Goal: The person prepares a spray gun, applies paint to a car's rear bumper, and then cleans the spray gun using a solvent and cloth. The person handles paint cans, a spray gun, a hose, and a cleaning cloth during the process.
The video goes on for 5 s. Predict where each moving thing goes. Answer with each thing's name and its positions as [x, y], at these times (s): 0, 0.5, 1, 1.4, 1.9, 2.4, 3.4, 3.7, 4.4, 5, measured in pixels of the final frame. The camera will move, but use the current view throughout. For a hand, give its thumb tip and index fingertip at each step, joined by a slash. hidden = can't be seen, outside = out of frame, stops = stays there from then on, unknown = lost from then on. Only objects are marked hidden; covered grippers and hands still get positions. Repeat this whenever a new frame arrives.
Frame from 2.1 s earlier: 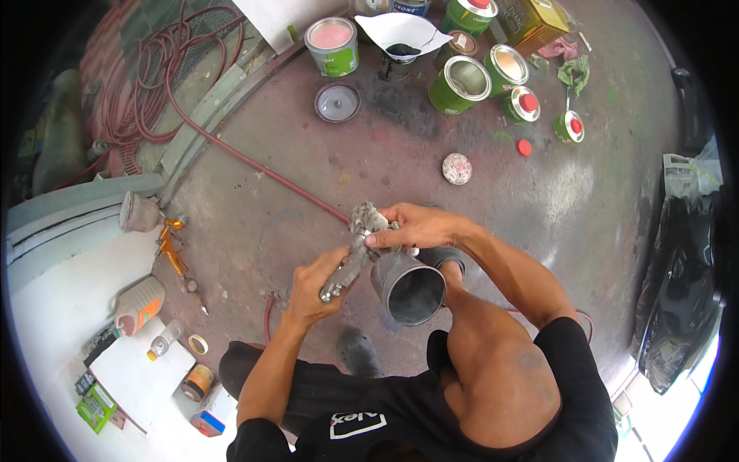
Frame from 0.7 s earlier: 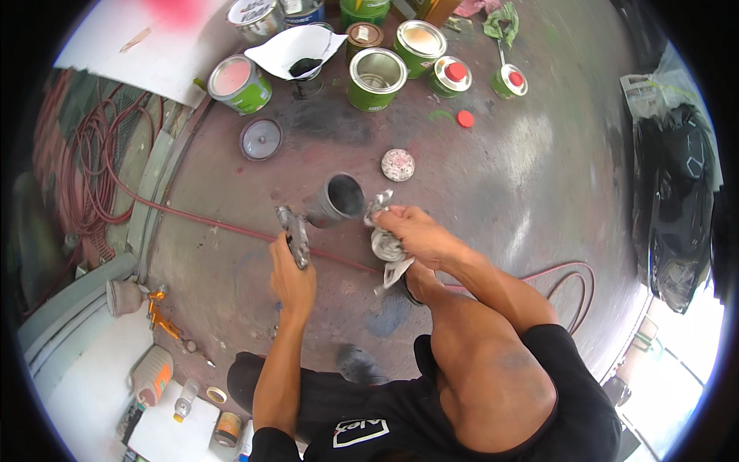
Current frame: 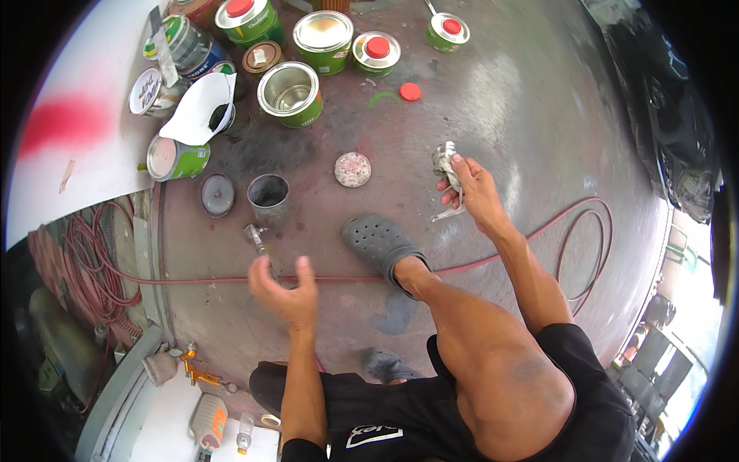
stained white cleaning cloth: [447, 171] [470, 173] [335, 227] [273, 286] [274, 297] [283, 312] [292, 319] [287, 311] [277, 283] [298, 288]
round paint-speckled cup lid: [352, 170] [353, 166] [297, 266] [273, 290] [269, 305] [282, 318] [275, 308] [273, 299] [271, 298] [279, 291]
left hand: [305, 255]/[271, 248] [359, 179]/[350, 149] [262, 252]/[307, 231] [235, 292]/[262, 254] [235, 304]/[263, 269] [248, 299]/[287, 286] [246, 294]/[279, 294] [250, 302]/[279, 284] [298, 307]/[252, 272] [316, 309]/[260, 268]
right hand: [449, 160]/[444, 166] [473, 164]/[464, 157] [331, 290]/[300, 283] [303, 304]/[279, 292] [277, 302]/[266, 294] [315, 322]/[306, 324] [294, 330]/[282, 314] [278, 322]/[279, 311] [270, 286]/[276, 290] [287, 295]/[295, 297]

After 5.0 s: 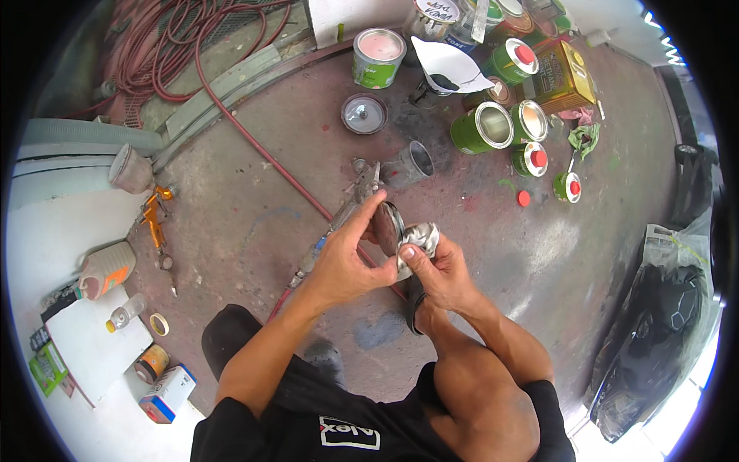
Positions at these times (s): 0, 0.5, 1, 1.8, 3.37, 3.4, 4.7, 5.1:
stained white cleaning cloth: [418, 241] [424, 245] [419, 242] [399, 241] [373, 276] [375, 273] [354, 275] [412, 223]
round paint-speckled cup lid: [388, 229] [399, 240] [396, 247] [381, 229] [348, 250] [350, 249] [343, 244] [356, 236]
left hand: [396, 269]/[384, 198] [397, 278]/[401, 208] [395, 272]/[397, 205] [388, 248]/[384, 210] [334, 212]/[359, 228] [335, 211]/[359, 228] [329, 214]/[350, 198] [331, 209]/[350, 214]
right hand: [409, 237]/[399, 245] [413, 244]/[405, 252] [423, 218]/[409, 230] [391, 232]/[382, 228] [373, 274]/[375, 254] [369, 277]/[371, 257] [361, 286]/[348, 261] [415, 213]/[401, 198]

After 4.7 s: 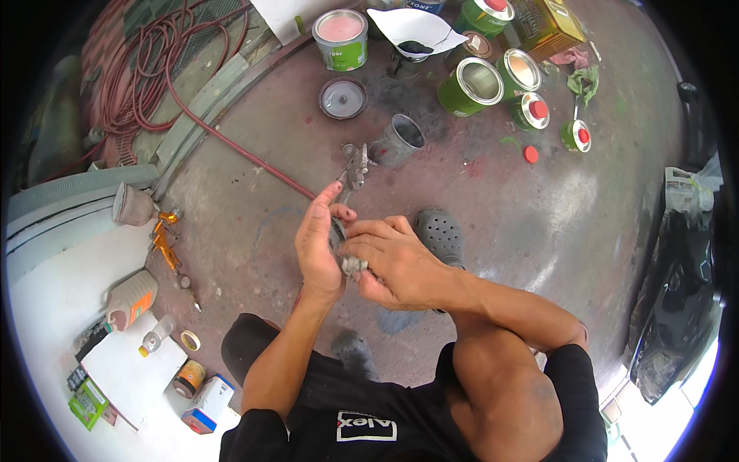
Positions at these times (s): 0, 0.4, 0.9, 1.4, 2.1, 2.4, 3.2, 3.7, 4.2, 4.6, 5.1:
stained white cleaning cloth: [353, 264] [406, 200] [361, 210] [432, 182] [354, 242] [339, 234] [474, 195] [530, 175] [565, 169] [597, 164] [640, 160]
round paint-speckled cup lid: [338, 234] [353, 223] [358, 221] [363, 219] [333, 232] [337, 236] [410, 224] [435, 195] stops
yellow rectangular thinner can: [545, 27] [545, 27] [545, 27] [545, 27] [545, 27] [545, 27] [545, 27] [545, 27] [540, 38] [559, 41] [613, 86]
left hand: [316, 208]/[339, 187] [323, 202]/[344, 202] [329, 205]/[366, 189] [327, 203]/[358, 183] [297, 199]/[354, 180] [309, 209]/[350, 184] [420, 221]/[407, 197] [442, 213]/[427, 185] [435, 214]/[428, 194] [445, 196]/[441, 178] [579, 202]/[583, 140]
right hand: [363, 275]/[345, 251] [406, 190]/[391, 176] [357, 224]/[350, 186] [453, 154]/[426, 167] [353, 263]/[329, 244] [345, 239]/[348, 219] [494, 163]/[469, 177] [533, 169]/[537, 155] [546, 27]/[589, 43] [563, 21]/[593, 32] [628, 111]/[669, 147]

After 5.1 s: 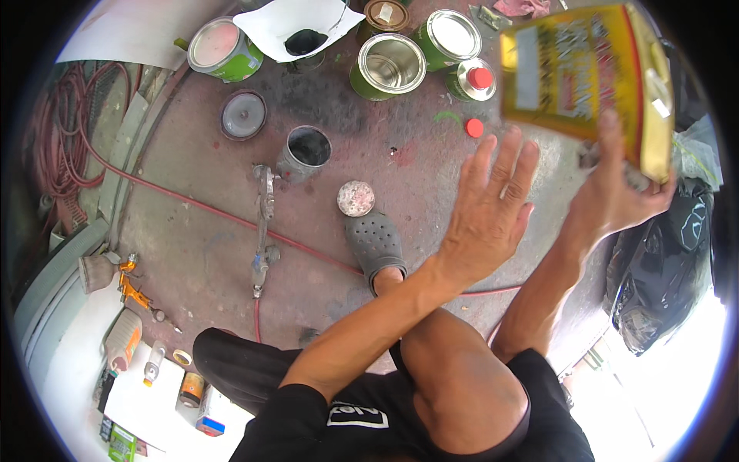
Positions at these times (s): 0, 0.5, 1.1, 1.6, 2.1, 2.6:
stained white cleaning cloth: [612, 165] [492, 233] [506, 249] [444, 190] [407, 195] [409, 197]
yellow rectangular thinner can: [583, 83] [491, 170] [443, 149] [368, 249] [346, 260] [353, 264]
left hand: [523, 208]/[528, 144] [472, 221]/[449, 193] [430, 216]/[380, 139] [355, 315]/[328, 221] [343, 317]/[311, 225] [351, 315]/[323, 220]
right hand: [603, 106]/[657, 150] [464, 207]/[526, 212] [529, 243]/[511, 218] [470, 169]/[441, 167] [417, 167]/[401, 176] [417, 171]/[399, 181]

